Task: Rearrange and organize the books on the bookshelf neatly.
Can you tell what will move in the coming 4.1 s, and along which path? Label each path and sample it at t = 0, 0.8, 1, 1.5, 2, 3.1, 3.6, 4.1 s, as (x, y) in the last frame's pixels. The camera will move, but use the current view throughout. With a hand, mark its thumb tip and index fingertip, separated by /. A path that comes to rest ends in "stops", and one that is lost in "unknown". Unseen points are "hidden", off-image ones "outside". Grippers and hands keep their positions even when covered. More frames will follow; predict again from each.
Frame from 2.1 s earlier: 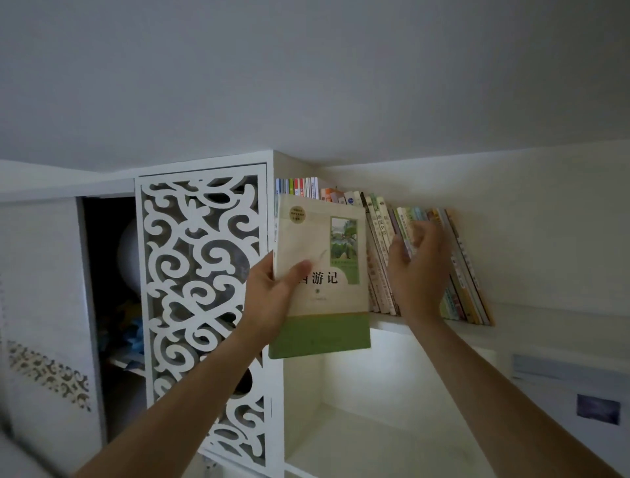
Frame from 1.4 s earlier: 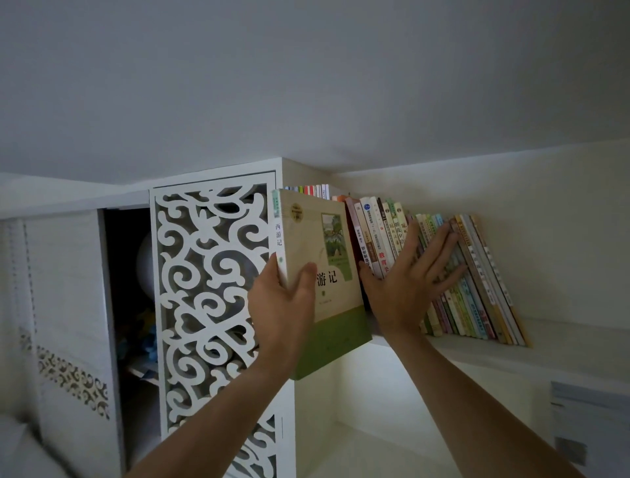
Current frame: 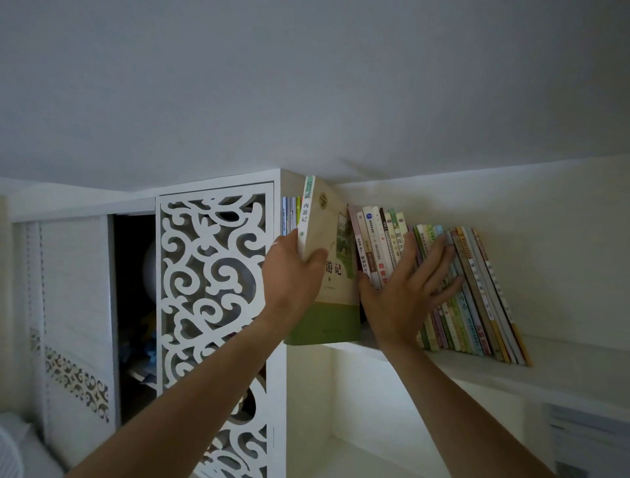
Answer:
cream and green Journey to the West book: (326, 268) (345, 268) stops
bunch of thin colorful books: (466, 292) (466, 292) (466, 292) (466, 292) (460, 288) (433, 283) stops
left hand: (319, 245)/(310, 237) (357, 263)/(341, 232) (358, 263)/(345, 232) (365, 267)/(347, 233) (377, 272)/(349, 235) (383, 281)/(362, 239) (388, 290)/(363, 245) (385, 292)/(365, 247)
right hand: (366, 268)/(419, 236) (393, 270)/(421, 241) (394, 270)/(420, 241) (388, 273)/(418, 241) (419, 280)/(481, 247) (402, 280)/(459, 260) (389, 297)/(469, 247) (387, 318)/(471, 253)

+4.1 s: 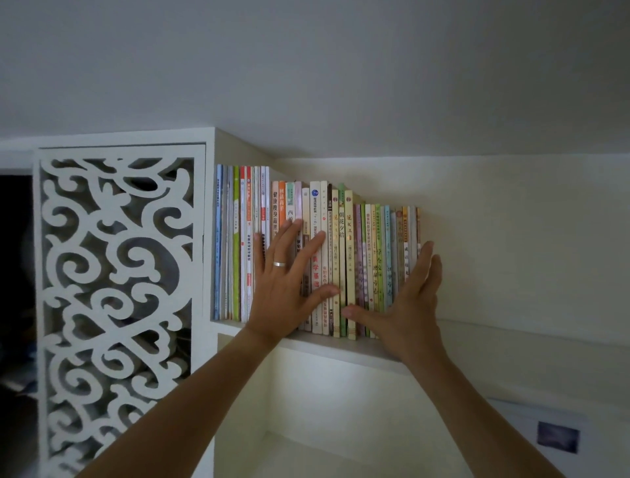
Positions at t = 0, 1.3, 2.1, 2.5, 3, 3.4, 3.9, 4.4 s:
orange and white textbook: (306, 260) (303, 257) (303, 263) (298, 255) (331, 257) (359, 256) (365, 258) (348, 240)
bunch of thin colorful books: (388, 272) (390, 271) (388, 272) (390, 271) (393, 274) (430, 275) stops
left hand: (336, 282)/(316, 231) (311, 226)/(295, 216) (320, 242)/(296, 192) (306, 229)/(294, 167) (336, 239)/(324, 165) (375, 227)/(359, 164) (383, 228)/(351, 174) (352, 224)/(320, 173)
right hand: (337, 312)/(427, 242) (345, 296)/(417, 241) (356, 296)/(427, 239) (353, 289)/(429, 240) (357, 290)/(429, 238) (381, 288)/(453, 240) (382, 287)/(451, 240) (387, 289)/(454, 239)

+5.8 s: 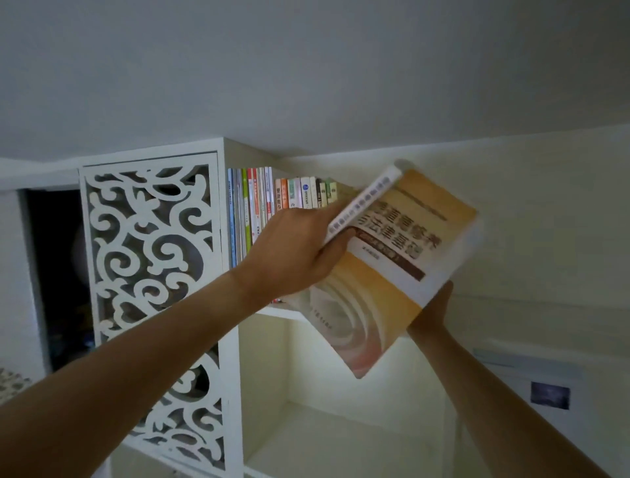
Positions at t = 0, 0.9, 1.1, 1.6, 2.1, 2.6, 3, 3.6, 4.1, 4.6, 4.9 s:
orange and white textbook: (386, 261) (356, 232) (359, 245) (370, 249) (346, 250) (347, 249) (353, 249) stops
bunch of thin colorful books: hidden (411, 251) (408, 250) (408, 251) (392, 251) (383, 253) stops
left hand: (349, 227)/(352, 203) (349, 205)/(344, 199) (373, 222)/(363, 213) (375, 224)/(369, 202) (360, 240)/(349, 206) (351, 239)/(340, 206) (349, 247)/(340, 213) (325, 243)/(308, 213) (342, 253)/(316, 213) (328, 237)/(319, 210) (327, 199)/(322, 173)
right hand: (398, 271)/(434, 240) (375, 265)/(426, 221) (370, 265)/(425, 220) (368, 264)/(422, 221) (373, 255)/(427, 216) (357, 266)/(409, 243) (355, 270)/(410, 241) (334, 281)/(410, 226) (337, 284)/(405, 226) (335, 290)/(409, 227) (337, 287)/(413, 227)

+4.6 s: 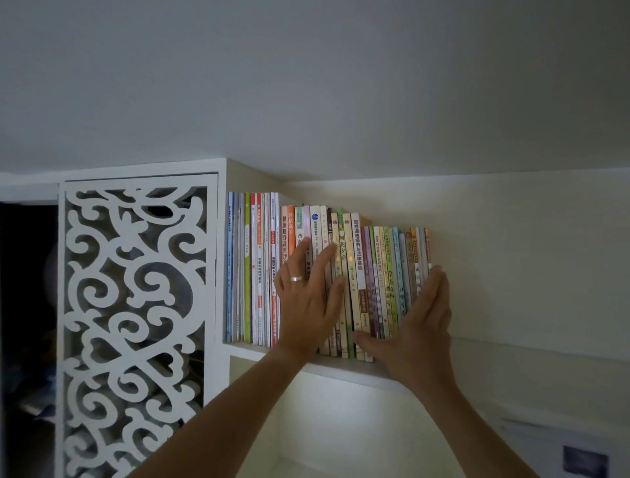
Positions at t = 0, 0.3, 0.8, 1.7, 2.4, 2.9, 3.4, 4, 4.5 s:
thin cream and green book: (346, 284) (347, 284) (346, 280) (322, 291) (313, 295) (339, 298) (347, 287) (342, 284) (341, 284)
bunch of thin colorful books: (400, 292) (402, 291) (402, 292) (401, 295) (401, 295) (413, 296) (412, 295) (407, 295) (407, 296)
left hand: (340, 274)/(331, 243) (340, 231)/(335, 202) (351, 251)/(338, 232) (315, 235)/(316, 235) (305, 235)/(305, 231) (330, 241)/(323, 227) (342, 245)/(341, 237) (344, 248)/(329, 226) (340, 258)/(334, 240)
right hand: (347, 337)/(434, 267) (349, 333)/(438, 267) (349, 334)/(434, 268) (347, 304)/(420, 263) (347, 304)/(418, 263) (360, 300)/(430, 263) (358, 301)/(429, 265) (352, 306)/(424, 265) (353, 312)/(421, 263)

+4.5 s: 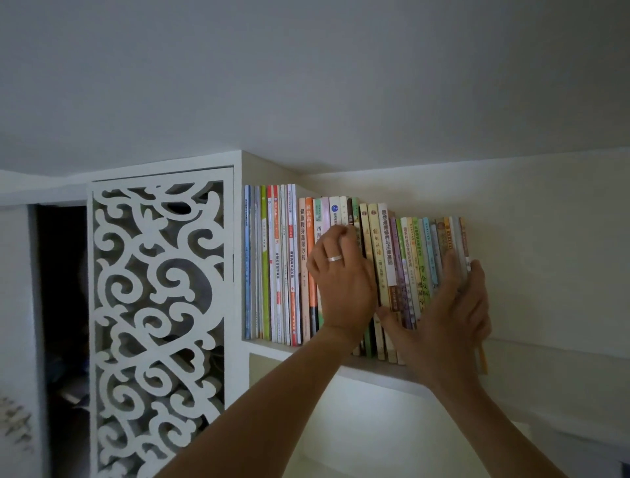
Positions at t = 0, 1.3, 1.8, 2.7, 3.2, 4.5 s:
left hand: (361, 251)/(354, 233) (388, 295)/(360, 241) (393, 304)/(367, 245) (318, 224)/(300, 193) (341, 237)/(311, 195) (442, 299)/(423, 215)
right hand: (376, 310)/(451, 256) (396, 323)/(470, 265) (406, 316)/(461, 287) (398, 319)/(469, 269) (395, 322)/(468, 268) (464, 303)/(465, 289)

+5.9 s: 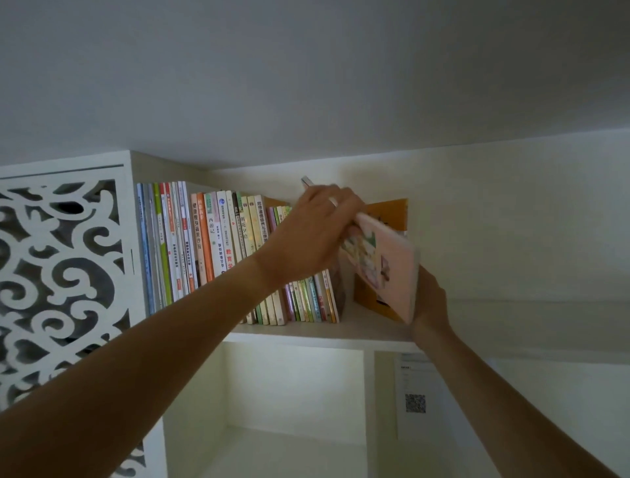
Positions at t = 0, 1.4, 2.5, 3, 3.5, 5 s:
pink cartoon book: (379, 262) (413, 238) (412, 268) (412, 262) (412, 263) (333, 262)
red cartoon book: hidden (325, 261) (370, 174) (369, 233) (361, 256) (326, 262)
left hand: (358, 226)/(359, 217) (327, 261)/(337, 232) (330, 162)/(324, 165) (353, 207)/(343, 212) (334, 229)/(331, 234) (310, 257)/(299, 232)
right hand: (389, 266)/(391, 264) (413, 266)/(426, 237) (427, 257)/(424, 253) (422, 257)/(418, 248) (417, 255)/(414, 249) (316, 259)/(337, 248)

